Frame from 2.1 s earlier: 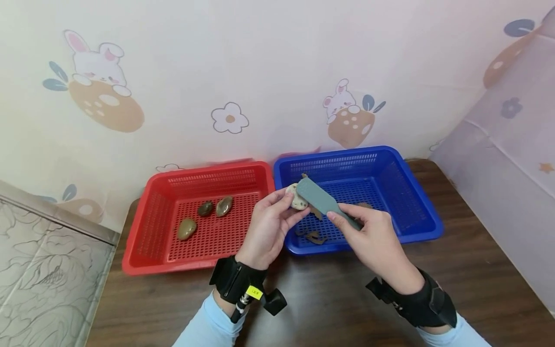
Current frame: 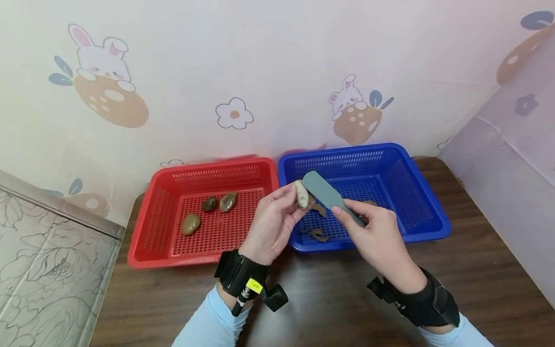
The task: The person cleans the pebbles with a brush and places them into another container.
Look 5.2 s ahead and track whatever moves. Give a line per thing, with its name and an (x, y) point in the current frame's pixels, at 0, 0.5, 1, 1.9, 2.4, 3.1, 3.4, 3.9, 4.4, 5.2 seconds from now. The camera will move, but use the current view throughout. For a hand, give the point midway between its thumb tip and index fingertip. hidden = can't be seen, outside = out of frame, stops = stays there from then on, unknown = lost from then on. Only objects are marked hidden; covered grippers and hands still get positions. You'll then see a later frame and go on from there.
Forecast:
gray-green scrub brush: (330, 197) (352, 189) (332, 202) (334, 200) (337, 198) (339, 194) (334, 199) (330, 196) stops
right hand: (344, 206) (362, 199) (350, 211) (353, 209) (351, 209) (352, 207) (350, 209) (346, 207) stops

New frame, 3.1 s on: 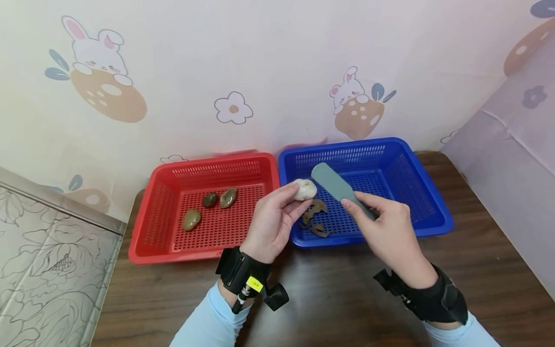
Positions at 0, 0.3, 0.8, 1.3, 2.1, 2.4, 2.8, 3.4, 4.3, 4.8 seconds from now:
gray-green scrub brush: (339, 189) (334, 195) (330, 191) (332, 188) (330, 189) (327, 195) (349, 180) (369, 174) stops
small white pebble: (304, 190) (303, 187) (301, 187) (304, 185) (304, 193) (303, 196) (275, 178) (215, 170) (210, 215) (213, 219)
left hand: (308, 183) (308, 182) (310, 181) (310, 181) (311, 183) (310, 183) (284, 169) (228, 162) (226, 210) (228, 217)
right hand: (352, 203) (351, 204) (346, 202) (348, 199) (350, 199) (348, 202) (364, 194) (382, 187) stops

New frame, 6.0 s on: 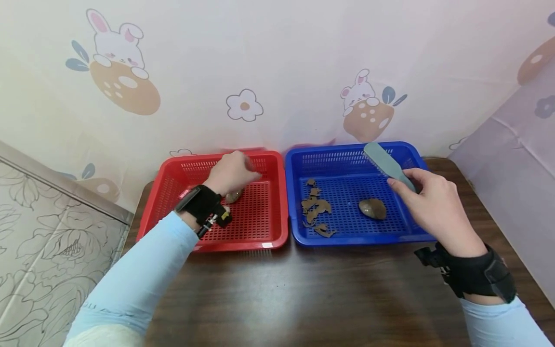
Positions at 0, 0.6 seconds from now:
gray-green scrub brush: (389, 167) (400, 163)
left hand: (265, 178) (369, 159)
right hand: (404, 178) (417, 177)

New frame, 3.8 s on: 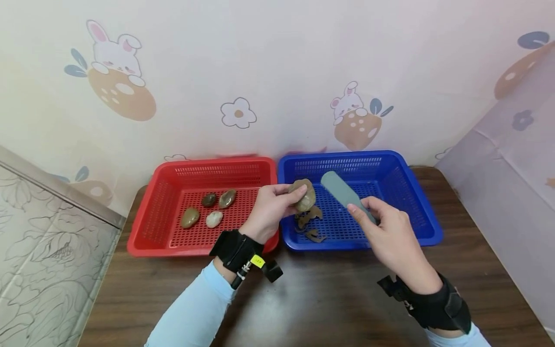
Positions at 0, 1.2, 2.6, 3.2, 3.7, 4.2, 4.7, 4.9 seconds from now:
gray-green scrub brush: (346, 196) (329, 202) (327, 205) (327, 204) (327, 203) (322, 206) (319, 207) (335, 199)
large olive-brown pebble: (303, 195) (295, 202) (295, 198) stops
left hand: (314, 188) (304, 189) (301, 192) (300, 190) (300, 190) (301, 192) (299, 190) (296, 188)
right hand: (362, 210) (345, 213) (341, 215) (341, 216) (341, 215) (341, 216) (338, 216) (345, 212)

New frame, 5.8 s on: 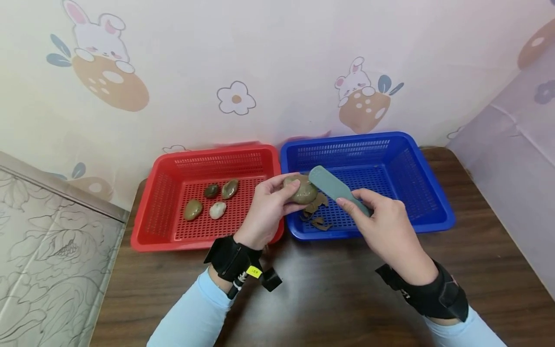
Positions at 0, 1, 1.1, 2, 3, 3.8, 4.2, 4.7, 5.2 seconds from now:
gray-green scrub brush: (336, 190) (335, 186) (330, 189) (324, 189) (346, 178) (335, 185) (335, 186) (323, 186) (352, 178)
large olive-brown pebble: (301, 189) (298, 189) (300, 189) (299, 185) (292, 182) (287, 179) (293, 180) (301, 189) (274, 171)
left hand: (308, 178) (302, 175) (302, 174) (303, 168) (296, 166) (289, 164) (293, 162) (305, 164) (281, 149)
right hand: (351, 202) (348, 200) (347, 202) (338, 202) (355, 193) (347, 200) (349, 199) (345, 196) (367, 191)

